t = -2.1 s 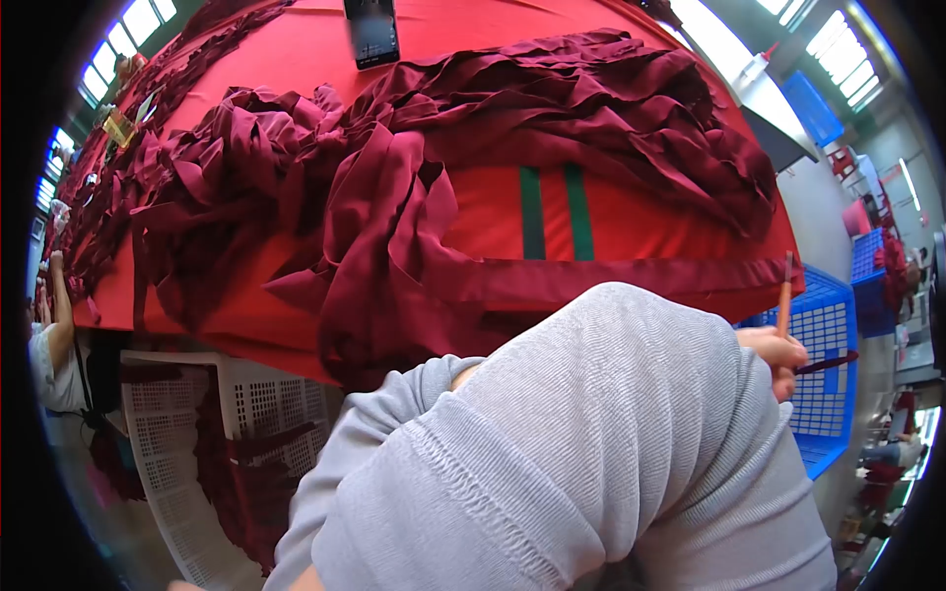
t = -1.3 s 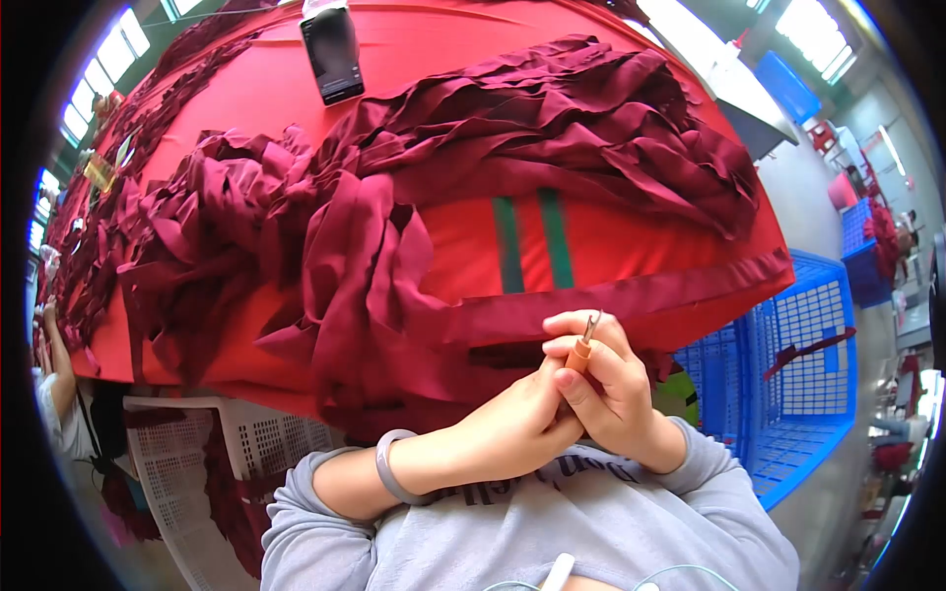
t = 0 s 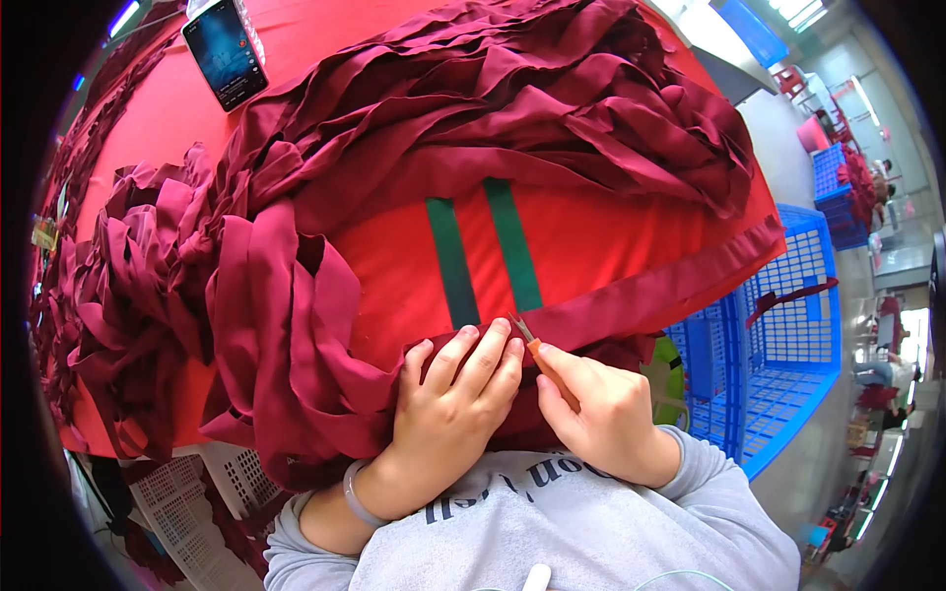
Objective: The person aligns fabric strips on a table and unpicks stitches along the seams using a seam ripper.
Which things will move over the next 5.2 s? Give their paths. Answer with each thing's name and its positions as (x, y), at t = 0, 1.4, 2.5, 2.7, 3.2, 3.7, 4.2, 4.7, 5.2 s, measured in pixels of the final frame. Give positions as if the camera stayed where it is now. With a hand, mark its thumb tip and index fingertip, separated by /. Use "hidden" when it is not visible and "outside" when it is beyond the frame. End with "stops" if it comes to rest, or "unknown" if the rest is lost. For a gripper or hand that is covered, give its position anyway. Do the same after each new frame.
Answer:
orange-handled seam ripper: (537, 350) (529, 355) (574, 332) (539, 362) (524, 345) (528, 360) (642, 299) (507, 326) (536, 365)
burgundy fabric strip: (550, 325) (546, 330) (539, 333) (548, 329) (549, 326) (548, 326) (545, 329) (499, 337) (514, 360)
left hand: (505, 389)/(513, 343) (491, 386)/(505, 345) (488, 387)/(507, 346) (491, 385)/(512, 345) (491, 385)/(510, 346) (490, 384)/(507, 346) (490, 385)/(509, 346) (492, 387)/(490, 346) (505, 382)/(497, 372)
right hand: (544, 381)/(544, 344) (544, 397)/(532, 357) (558, 361)/(561, 319) (548, 397)/(536, 356) (536, 383)/(528, 341) (528, 386)/(530, 343) (623, 333)/(641, 286) (518, 334)/(517, 322) (516, 363)/(537, 366)

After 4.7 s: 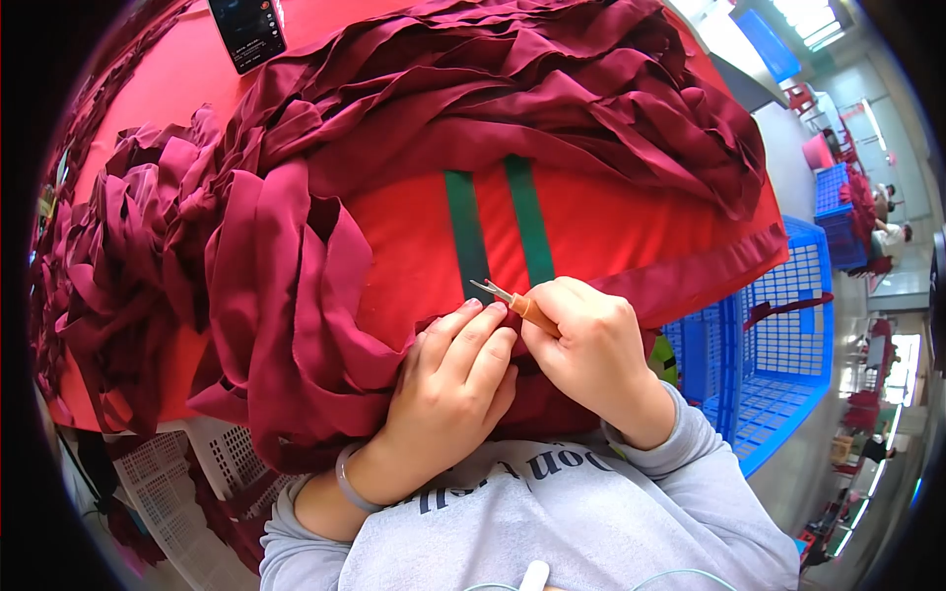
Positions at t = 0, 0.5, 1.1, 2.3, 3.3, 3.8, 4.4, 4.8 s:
orange-handled seam ripper: (523, 307) (554, 347) (581, 385) (559, 388) (559, 381) (597, 373) (599, 332) (591, 376)
burgundy fabric strip: (511, 319) (527, 341) (529, 364) (532, 366) (534, 354) (530, 367) (539, 376) (529, 368)
left hand: (503, 370)/(506, 326) (520, 364)/(514, 353) (510, 373)/(517, 357) (520, 383)/(524, 369) (527, 395)/(529, 375) (516, 381)/(526, 360) (518, 392)/(523, 381) (507, 384)/(516, 357)
right hand: (534, 316)/(534, 303) (533, 345)/(555, 349) (558, 402)/(566, 331) (549, 406)/(557, 343) (541, 378)/(548, 371) (552, 372)/(554, 361) (568, 334)/(579, 332) (550, 382)/(558, 343)

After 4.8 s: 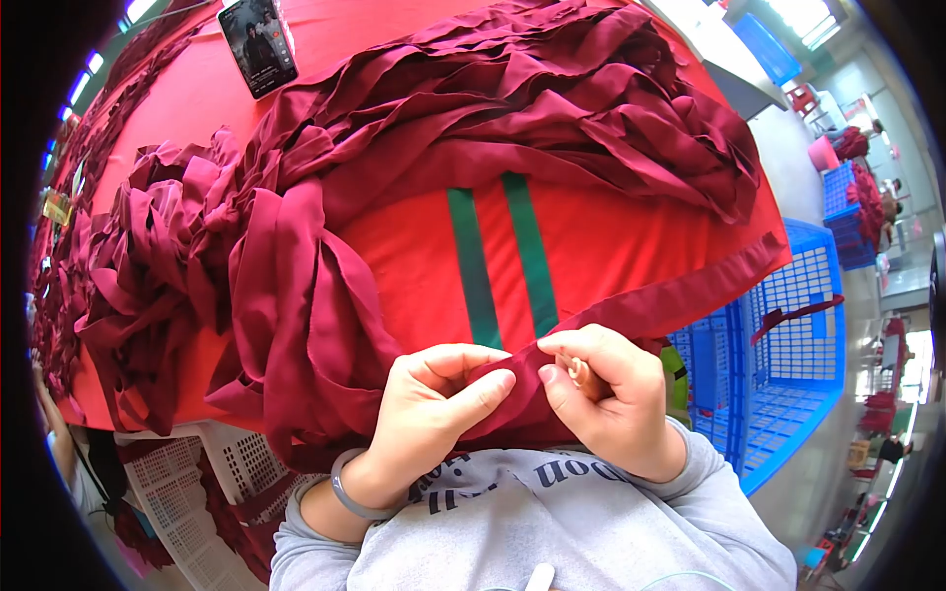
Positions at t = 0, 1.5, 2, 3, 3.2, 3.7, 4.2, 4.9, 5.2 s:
orange-handled seam ripper: (578, 371) (572, 360) (564, 383) (613, 336) (604, 352) (643, 380) (605, 373) hidden hidden
burgundy fabric strip: (526, 369) (526, 366) (527, 355) (281, 269) (258, 303) (258, 303) (258, 303) hidden hidden
burgundy fabric strip: hidden hidden hidden hidden hidden (477, 169) (457, 338) (468, 329) (510, 316)
left hand: (501, 379)/(509, 355) (513, 387)/(520, 367) (521, 387)/(525, 374) (289, 340)/(272, 296) (471, 227)/(468, 185) (456, 192)/(450, 189) (446, 370)/(430, 353) (361, 274)/(354, 260) (442, 310)/(429, 307)
right hand: (540, 377)/(545, 340) (549, 383)/(557, 331) (535, 378)/(541, 364) (569, 342)/(559, 327) (557, 362)/(554, 347) (576, 366)/(613, 389) (547, 361)/(528, 344) (703, 486)/(684, 476) (850, 291)/(853, 265)

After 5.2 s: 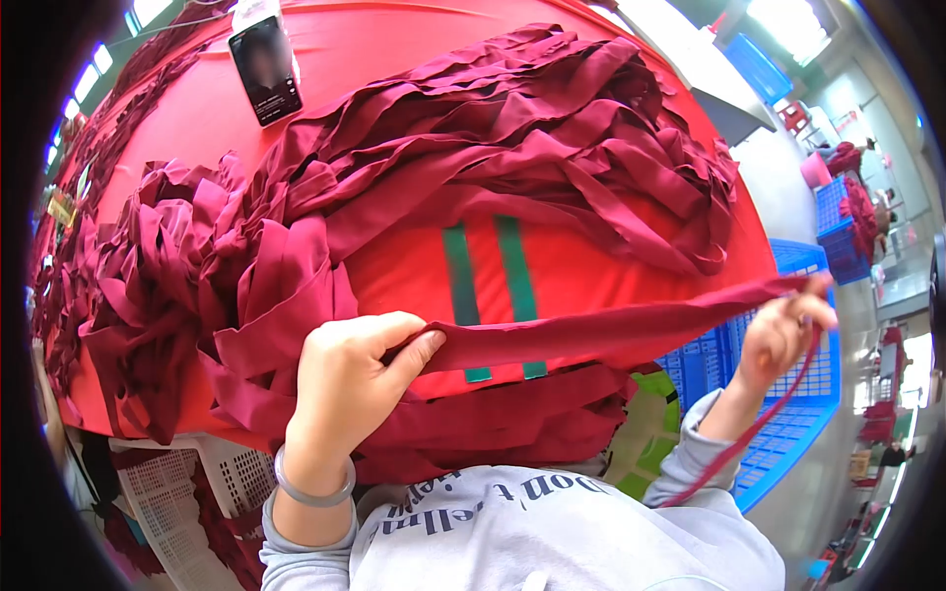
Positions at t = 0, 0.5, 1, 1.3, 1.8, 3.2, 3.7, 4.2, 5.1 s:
orange-handled seam ripper: hidden hidden hidden hidden hidden hidden (536, 360) (530, 358) (508, 349)
burgundy fabric strip: (495, 343) (489, 348) (486, 351) (487, 350) (492, 346) (534, 343) (550, 337) stops
left hand: (434, 337)/(422, 334) (427, 345)/(406, 351) (401, 356)/(385, 354) (391, 360)/(382, 347) (472, 408)/(486, 364) (497, 398)/(505, 353) (500, 395)/(510, 348) (500, 390)/(509, 348) (492, 388)/(491, 346)
right hand: (829, 307)/(829, 283) (805, 274)/(774, 257) (768, 267)/(770, 279) (769, 263)/(772, 274) (782, 271)/(781, 277) (742, 238)/(746, 215) (547, 395)/(540, 357) (538, 386)/(531, 350) (515, 380)/(515, 339)

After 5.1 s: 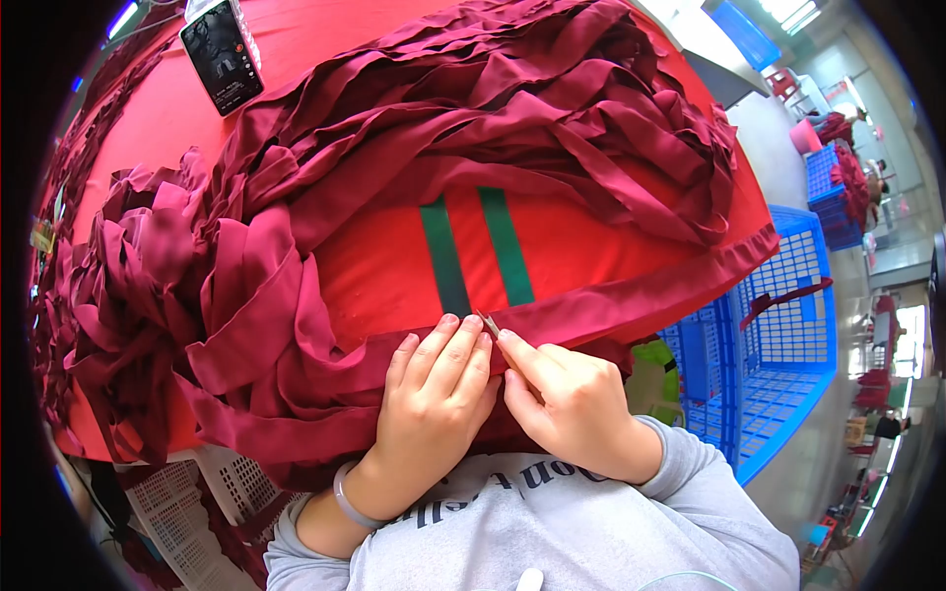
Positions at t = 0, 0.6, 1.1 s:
orange-handled seam ripper: (503, 340) (527, 321) (507, 336)
right hand: (513, 374)/(510, 329) (532, 365)/(524, 323) (525, 365)/(520, 321)

